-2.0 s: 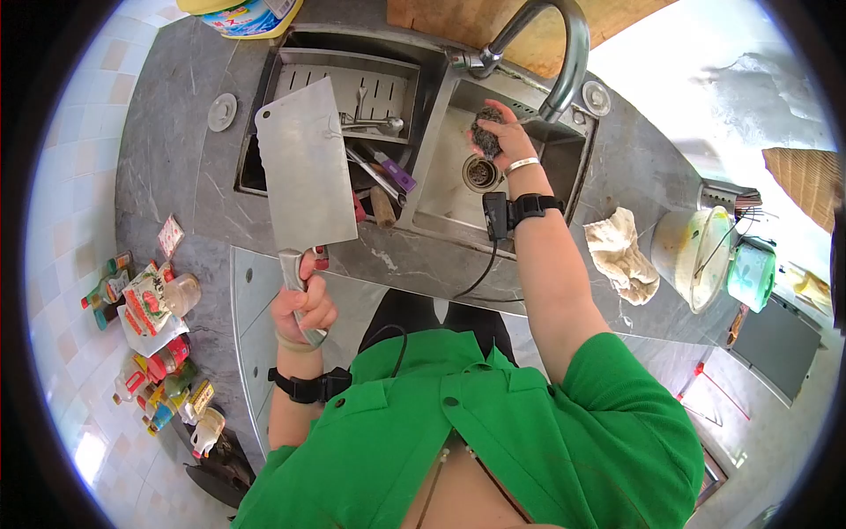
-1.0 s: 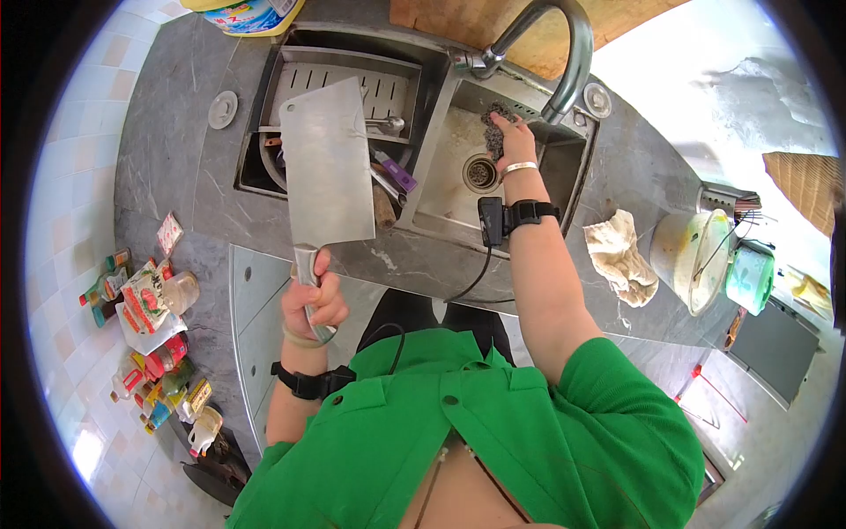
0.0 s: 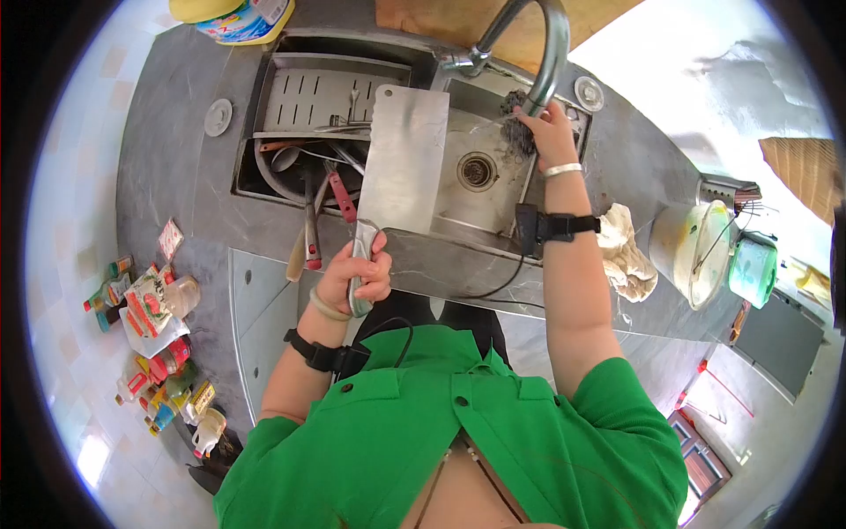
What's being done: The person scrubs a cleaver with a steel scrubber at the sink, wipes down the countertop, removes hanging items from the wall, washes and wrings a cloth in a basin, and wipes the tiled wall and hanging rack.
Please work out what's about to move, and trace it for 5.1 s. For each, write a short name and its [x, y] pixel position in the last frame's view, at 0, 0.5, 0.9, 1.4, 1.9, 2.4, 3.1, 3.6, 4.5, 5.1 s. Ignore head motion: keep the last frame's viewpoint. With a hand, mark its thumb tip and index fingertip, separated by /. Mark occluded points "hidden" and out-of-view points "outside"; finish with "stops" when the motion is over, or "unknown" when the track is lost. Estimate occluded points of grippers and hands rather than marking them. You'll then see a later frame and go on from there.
steel cleaver: [400, 172] [379, 172] [355, 173] [351, 173] [366, 171] [383, 167] [474, 201] [516, 223] [535, 221] [549, 173]
steel wool scrubber: [517, 124] [480, 117] [488, 103] [494, 102] [482, 121] [497, 140] [517, 163] [524, 192] [544, 174] [502, 202]
chrome gooseneck faucet: [546, 19] [542, 16] [540, 9] [552, 76] stops
left hand: [373, 266]/[375, 249] [359, 269]/[359, 250] [341, 274]/[340, 257] [339, 275]/[338, 259] [348, 271]/[347, 254] [360, 258]/[361, 244] [432, 280]/[436, 266] [475, 283]/[476, 272] [495, 283]/[494, 271] [497, 259]/[497, 246]
right hand: [519, 111]/[530, 106] [485, 98]/[481, 100] [499, 98]/[495, 95] [510, 85]/[504, 87] [489, 91]/[483, 105] [484, 121]/[490, 117] [522, 182]/[525, 154] [530, 198]/[524, 171] [552, 181]/[546, 159] [520, 225]/[507, 197]

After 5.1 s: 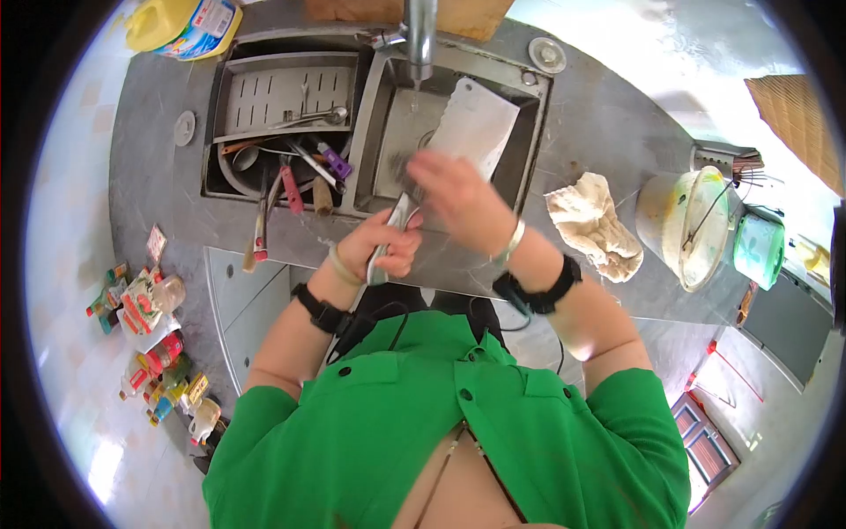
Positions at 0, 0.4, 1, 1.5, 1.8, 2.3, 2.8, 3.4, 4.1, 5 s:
steel cleaver: [465, 139] [459, 120] [459, 125] [474, 129] [482, 131] [510, 127] [538, 129] [551, 132] [545, 124] [553, 125]
steel wool scrubber: [411, 177] [442, 153] [460, 177] [466, 179] [463, 178] [475, 174] [497, 175] [515, 221] [523, 226] [529, 238]
left hand: [409, 239]/[411, 225] [409, 211]/[416, 196] [419, 208]/[425, 193] [429, 216]/[436, 201] [434, 218]/[444, 202] [443, 149]/[488, 192] [456, 152]/[523, 183] [512, 192]/[519, 197] [517, 180]/[520, 188] [535, 197]/[533, 200]
right hand: [437, 201]/[413, 171] [470, 181]/[457, 151] [488, 209]/[470, 180] [488, 204]/[464, 180] [489, 198]/[467, 178] [486, 215]/[475, 182] [500, 215]/[494, 183] [524, 254]/[510, 222] [537, 249]/[527, 212] [540, 264]/[528, 241]

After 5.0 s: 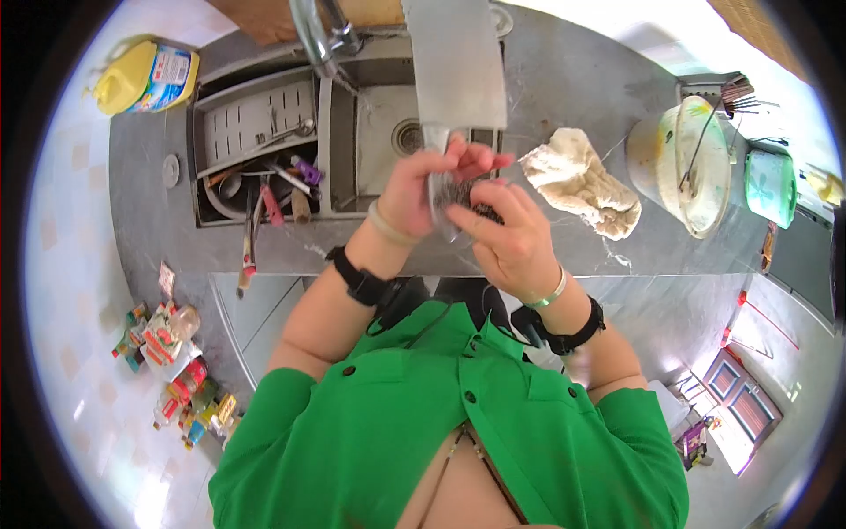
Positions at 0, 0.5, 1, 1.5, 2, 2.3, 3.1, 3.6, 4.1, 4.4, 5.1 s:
steel cleaver: [456, 77] [446, 116] [419, 130] [402, 124] [419, 154] [414, 148] [384, 134] [331, 119] [373, 94] [324, 115] [346, 115]
steel wool scrubber: [467, 201] [481, 122] [469, 72] [364, 169] [455, 99] [454, 90] [428, 83] [362, 96] [325, 103] [336, 106] [397, 86]
left hand: [456, 155]/[457, 160] [417, 214]/[415, 211] [385, 238]/[386, 231] [412, 224]/[407, 210] [405, 241]/[390, 220] [394, 233]/[378, 210] [363, 210]/[353, 190] [312, 179]/[307, 165] [309, 160]/[306, 148] [312, 162]/[310, 149] [305, 157]/[306, 157]
right hand: [489, 228]/[463, 205] [509, 141]/[484, 127] [500, 95]/[477, 72] [407, 208]/[379, 181] [466, 116]/[462, 102] [462, 105]/[454, 81] [442, 98]/[429, 77] [359, 109]/[358, 89] [326, 114]/[330, 98] [341, 111]/[346, 93] [384, 87]/[399, 83]

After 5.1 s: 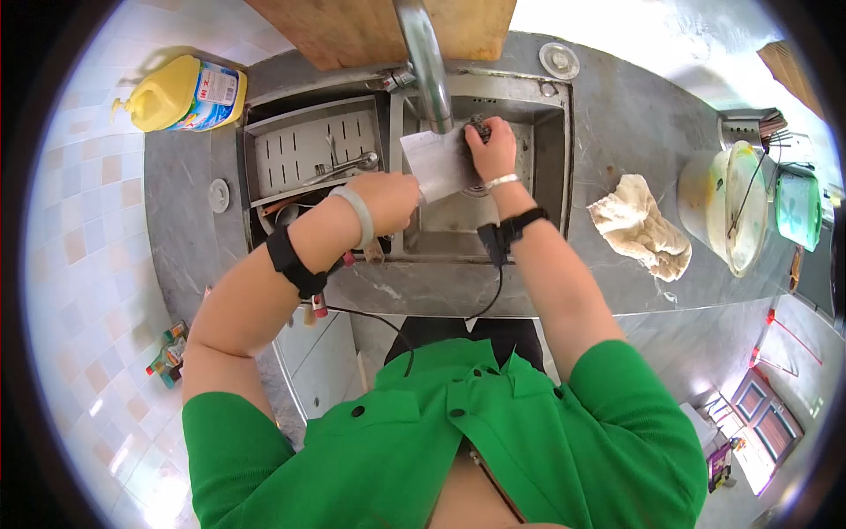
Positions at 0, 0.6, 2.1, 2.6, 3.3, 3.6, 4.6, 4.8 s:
steel cleaver: [440, 165] [407, 150] [441, 171] [430, 164] [435, 183] [439, 180] [433, 183] [428, 202]
steel wool scrubber: [477, 130] [423, 135] [452, 117] [458, 105] [434, 151] [443, 139] [464, 123] [413, 173]
left hand: [398, 208]/[396, 206] [400, 209]/[397, 192] [411, 204]/[412, 214] [395, 207]/[402, 215] [407, 208]/[413, 219] [405, 216]/[410, 227] [397, 237]/[402, 248] [393, 237]/[400, 248]
right hand: [465, 131]/[479, 126] [417, 138]/[432, 128] [441, 123]/[454, 108] [455, 113]/[464, 99] [435, 161]/[435, 142] [436, 144]/[439, 124] [453, 127]/[457, 114] [419, 182]/[418, 162]

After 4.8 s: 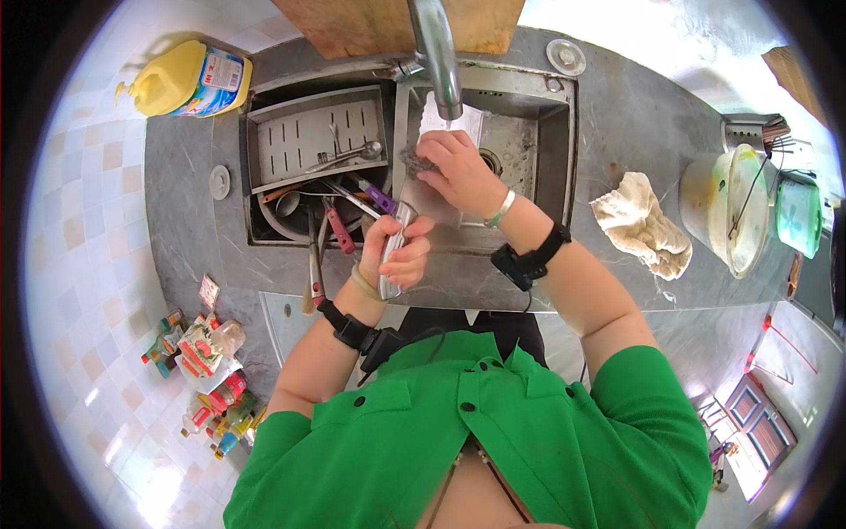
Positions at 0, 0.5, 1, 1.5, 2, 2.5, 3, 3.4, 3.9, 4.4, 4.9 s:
steel cleaver: [432, 189] [451, 181] [448, 163] [442, 144] [429, 142] [483, 98] [460, 166] [463, 190] [401, 172] [388, 180] [391, 179]
steel wool scrubber: [418, 160] [456, 106] [463, 121] [444, 171] [474, 123] [472, 135] [473, 77] [472, 76] [434, 96] [425, 129] [425, 130]
left hand: [397, 223]/[403, 235] [405, 232]/[411, 244] [404, 219]/[411, 231] [399, 198]/[405, 211] [434, 118]/[445, 142] [429, 138]/[431, 165] [400, 199]/[406, 224] [399, 245]/[403, 260] [405, 252]/[399, 255] [411, 270]/[389, 253] [413, 273]/[393, 255]
right hand: [424, 169]/[423, 149] [447, 115]/[455, 93] [458, 143]/[464, 124] [459, 178]/[459, 159] [460, 127]/[464, 107] [472, 136]/[480, 116] [471, 84]/[482, 69] [468, 72]/[479, 79] [430, 110]/[430, 90] [429, 134]/[443, 112] [433, 138]/[441, 116]

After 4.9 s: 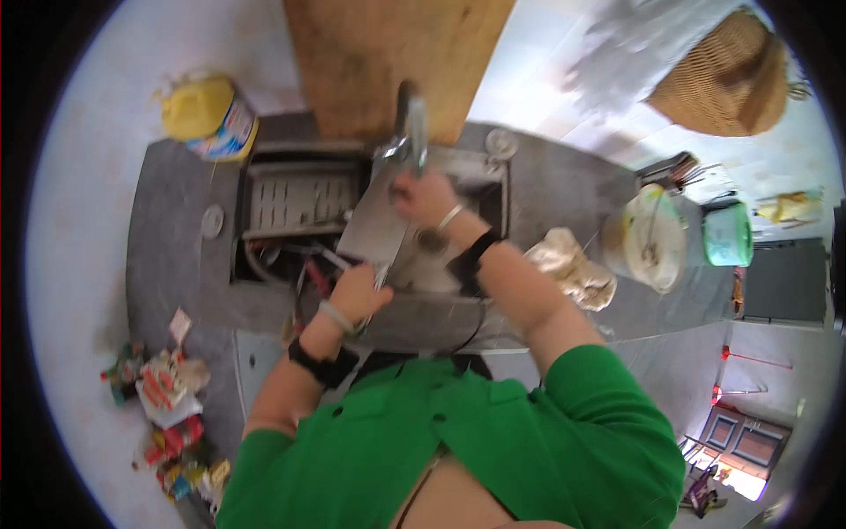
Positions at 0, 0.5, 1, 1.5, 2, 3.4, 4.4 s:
steel cleaver: [377, 222] [379, 220] [416, 202] [387, 224] [387, 220] [386, 237] [431, 219]
steel wool scrubber: [399, 193] [422, 177] [372, 222] [409, 193] [405, 187] hidden [504, 255]
left hand: [389, 292]/[372, 282] [387, 291]/[371, 281] [388, 287]/[375, 275] [379, 280]/[369, 268] [379, 274]/[368, 260] [376, 267]/[374, 285] [404, 246]/[404, 252]
right hand: [405, 199]/[411, 184] [417, 179]/[425, 167] [373, 229]/[372, 216] [405, 198]/[407, 189] [401, 198]/[404, 187] [459, 225]/[464, 218] [495, 256]/[509, 251]

